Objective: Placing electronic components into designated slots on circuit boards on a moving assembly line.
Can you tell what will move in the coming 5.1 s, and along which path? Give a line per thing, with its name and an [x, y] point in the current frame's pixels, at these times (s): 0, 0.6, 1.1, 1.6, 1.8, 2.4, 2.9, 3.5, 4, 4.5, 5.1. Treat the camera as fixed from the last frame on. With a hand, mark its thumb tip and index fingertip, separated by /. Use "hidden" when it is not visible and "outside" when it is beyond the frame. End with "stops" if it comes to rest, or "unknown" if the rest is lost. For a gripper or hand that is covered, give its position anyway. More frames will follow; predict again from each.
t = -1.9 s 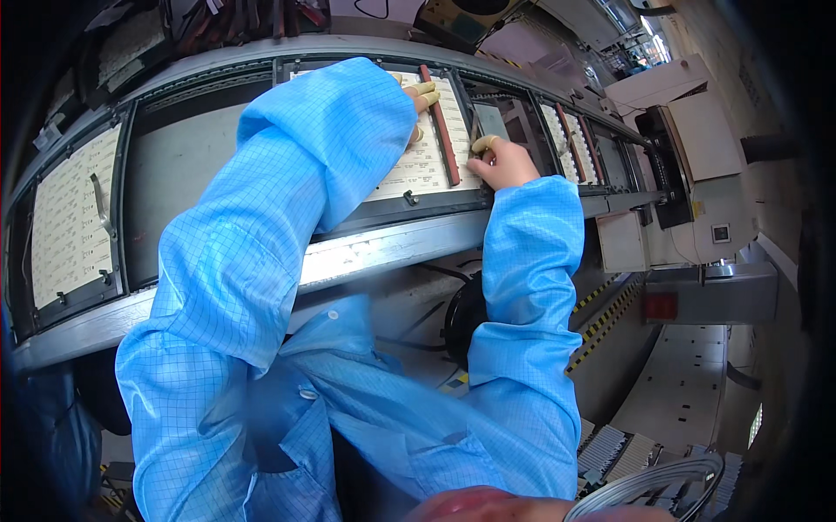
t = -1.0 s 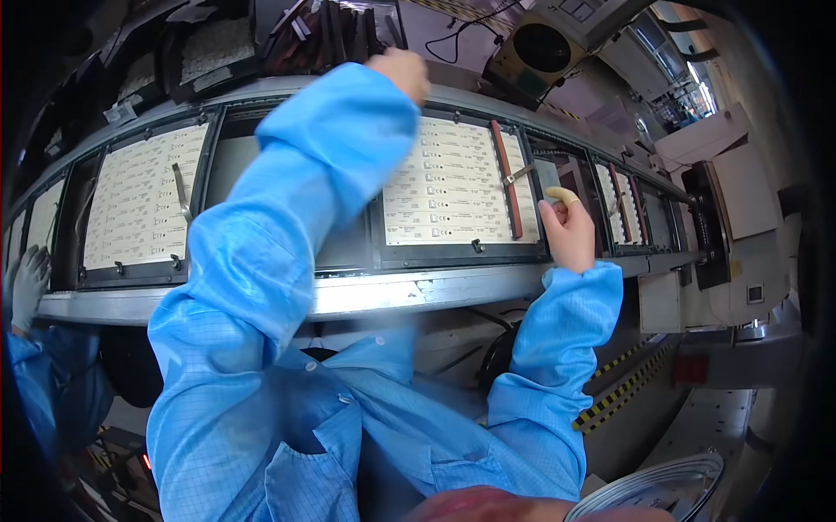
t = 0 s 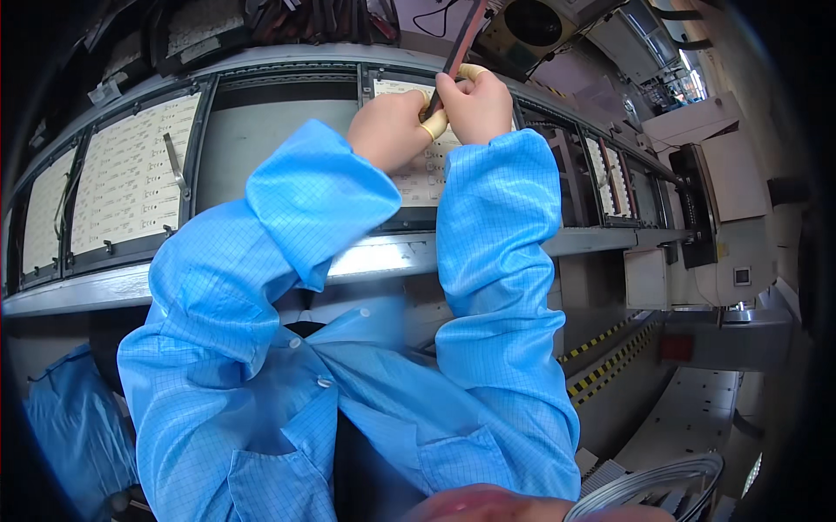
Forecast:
black carrier tray with white circuit panel: [428, 159] [428, 159] [428, 159] [438, 153] [444, 151] [509, 156] [488, 139] [490, 128] [501, 142] stops
black carrier tray with white circuit panel: [131, 176] [131, 176] [131, 176] [131, 176] [129, 171] [154, 157] [163, 154] [179, 154] [190, 156] stops
black carrier tray with white circuit panel: [46, 215] [46, 215] [46, 215] [46, 215] [46, 215] [46, 215] [46, 215] [51, 190] [39, 206] [37, 217] [42, 215]
red hold-down bar: [460, 50] [433, 128] [432, 134] [426, 127] [461, 129] stops
left hand: [446, 119]/[422, 124] [381, 91]/[362, 92] [437, 116]/[423, 109] [292, 177]/[268, 170] [199, 205]/[181, 204] [234, 212]/[211, 208] [145, 228]/[142, 205] [85, 229]/[81, 213] [77, 244]/[66, 231] stops
right hand: [442, 80]/[457, 74] [433, 163]/[442, 148] [430, 165]/[440, 155] [403, 165]/[428, 139] [370, 186]/[387, 148] [411, 187]/[434, 150] [421, 185]/[461, 156] [461, 174]/[492, 175] [233, 49]/[222, 22] [174, 47]/[182, 24] [163, 32]/[169, 26]

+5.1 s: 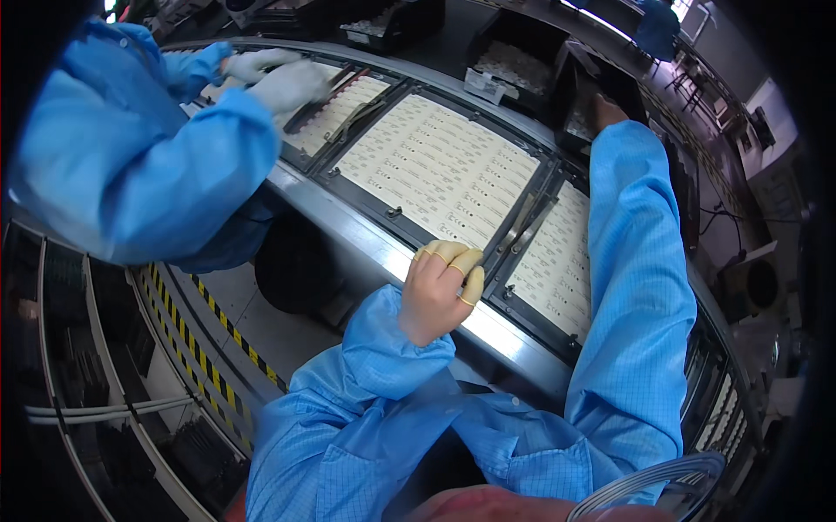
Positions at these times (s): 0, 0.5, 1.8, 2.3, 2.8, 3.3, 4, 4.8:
black carrier tray with white circuit panel: [438, 176] [447, 177] [442, 153] stops
left hand: [473, 269]/[478, 255] [476, 263]/[474, 228] [577, 259]/[587, 251] [579, 252]/[585, 244] [591, 185]/[591, 180] [578, 196]/[584, 191] stops
right hand: [594, 104]/[595, 100] [594, 237]/[593, 231] [595, 295]/[601, 289] [645, 263]/[646, 254] [637, 253]/[638, 246] [637, 254]/[639, 247] [645, 265]/[648, 253] [594, 294]/[591, 281]

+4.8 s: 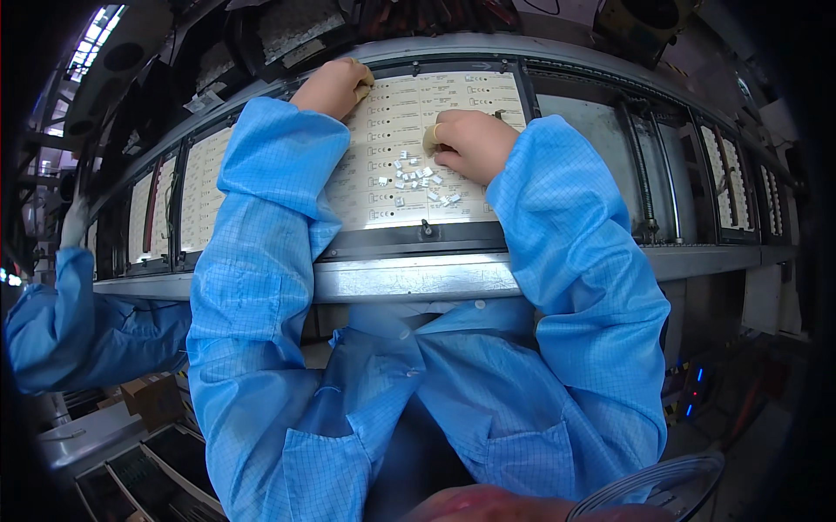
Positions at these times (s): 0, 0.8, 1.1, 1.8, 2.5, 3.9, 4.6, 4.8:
left hand: [364, 87]/[366, 81] [375, 173]/[375, 163] [381, 176]/[378, 167] [362, 184]/[359, 174] [368, 94]/[370, 84] [366, 115]/[371, 100] [397, 170]/[402, 154] [387, 151]/[388, 140]
right hand: [441, 158]/[429, 147] [483, 80]/[478, 71] [482, 84]/[477, 75] [470, 90]/[467, 80] [415, 158]/[396, 152] [474, 102]/[474, 91] stops

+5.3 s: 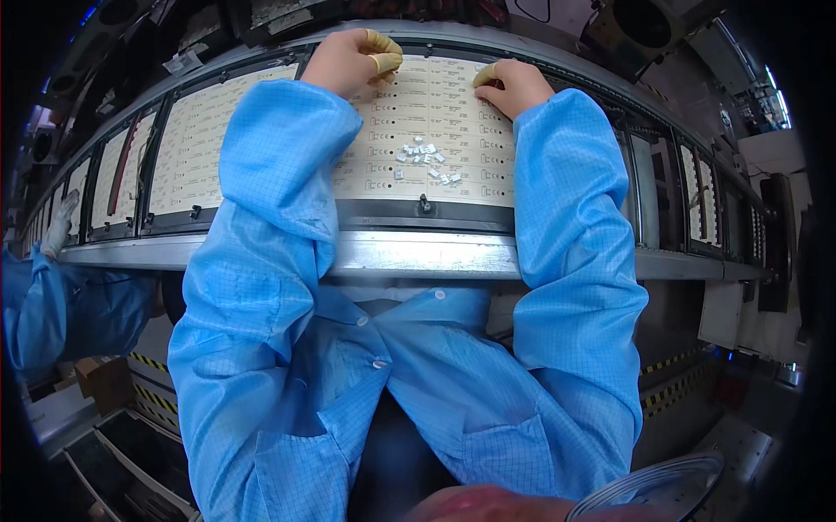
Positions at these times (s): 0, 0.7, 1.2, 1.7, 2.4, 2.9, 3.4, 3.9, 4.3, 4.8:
small white connector: hidden hidden [454, 101] [482, 88] [499, 89] [488, 98] [483, 99] [488, 98] hidden hidden
small white connector: hidden hidden hidden hidden hidden hidden hidden hidden [430, 141] [481, 110]
left hand: [397, 61]/[395, 56] [364, 83]/[372, 71] [367, 80]/[372, 73] [372, 78]/[371, 72] [398, 148]/[415, 138] [404, 160]/[410, 147] [403, 156]/[408, 145] [403, 158]/[410, 148] [376, 111]/[378, 100] [363, 104]/[370, 92]
right hand: [478, 92]/[477, 82] [417, 149]/[404, 139] [460, 105]/[453, 95] [489, 88]/[476, 81] [498, 95]/[496, 83] [487, 103]/[487, 94] [485, 105]/[486, 96] [525, 100]/[530, 93] [431, 147]/[427, 128] [481, 114]/[478, 102]

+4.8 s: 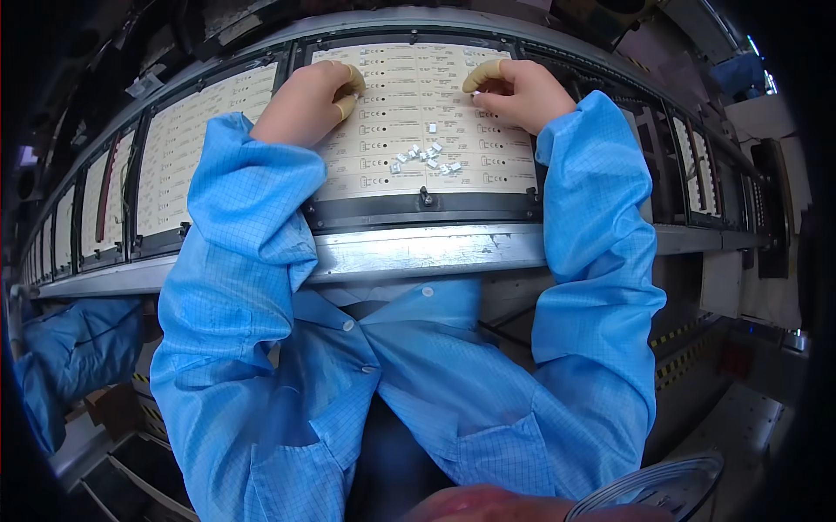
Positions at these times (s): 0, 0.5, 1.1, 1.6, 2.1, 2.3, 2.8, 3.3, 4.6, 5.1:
small white connector: [432, 128] [432, 128] [432, 128] [432, 128] [430, 123] [432, 123] [447, 114] [489, 98] hidden hidden
small white connector: hidden hidden hidden hidden hidden hidden hidden hidden [450, 147] [473, 126]
left hand: [351, 97]/[357, 84] [355, 84]/[359, 73] [358, 79]/[357, 74] [358, 81]/[361, 73] [355, 82]/[360, 74] [358, 83]/[362, 74] [364, 80]/[365, 73] [404, 123]/[415, 111] [363, 87]/[370, 81] [366, 95]/[370, 85]
right hand: [475, 99]/[470, 87] [483, 93]/[482, 81] [485, 97]/[481, 85] [481, 101]/[479, 90] [438, 128]/[436, 112] [437, 125]/[432, 112] [451, 116]/[444, 104] [493, 104]/[491, 89] [461, 149]/[446, 132] [477, 135]/[468, 119]

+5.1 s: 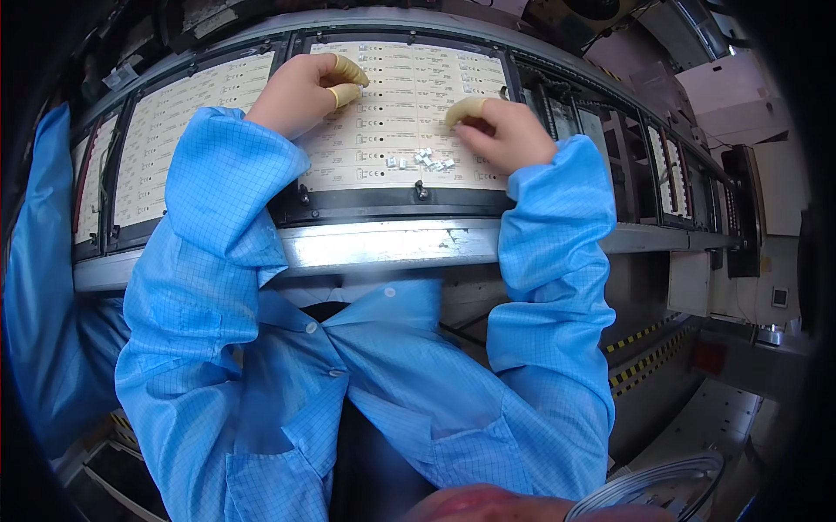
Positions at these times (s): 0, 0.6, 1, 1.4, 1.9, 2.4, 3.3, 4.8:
small white connector: [456, 125] [475, 127] [470, 126] [473, 125] hidden hidden hidden hidden
small white connector: hidden hidden hidden hidden hidden [431, 153] [488, 132] [486, 140]
left hand: [355, 90]/[359, 81] [352, 98]/[358, 88] [348, 95]/[354, 83] [349, 96]/[357, 82] [353, 92]/[354, 85] [361, 101]/[366, 95] [383, 121]/[384, 111] [367, 110]/[372, 96]
right hand: [460, 134]/[451, 119] [481, 129]/[477, 119] [477, 128]/[475, 118] [475, 128]/[472, 116] [471, 127]/[469, 113] [436, 157]/[431, 142] [488, 137]/[487, 123] [490, 144]/[491, 132]

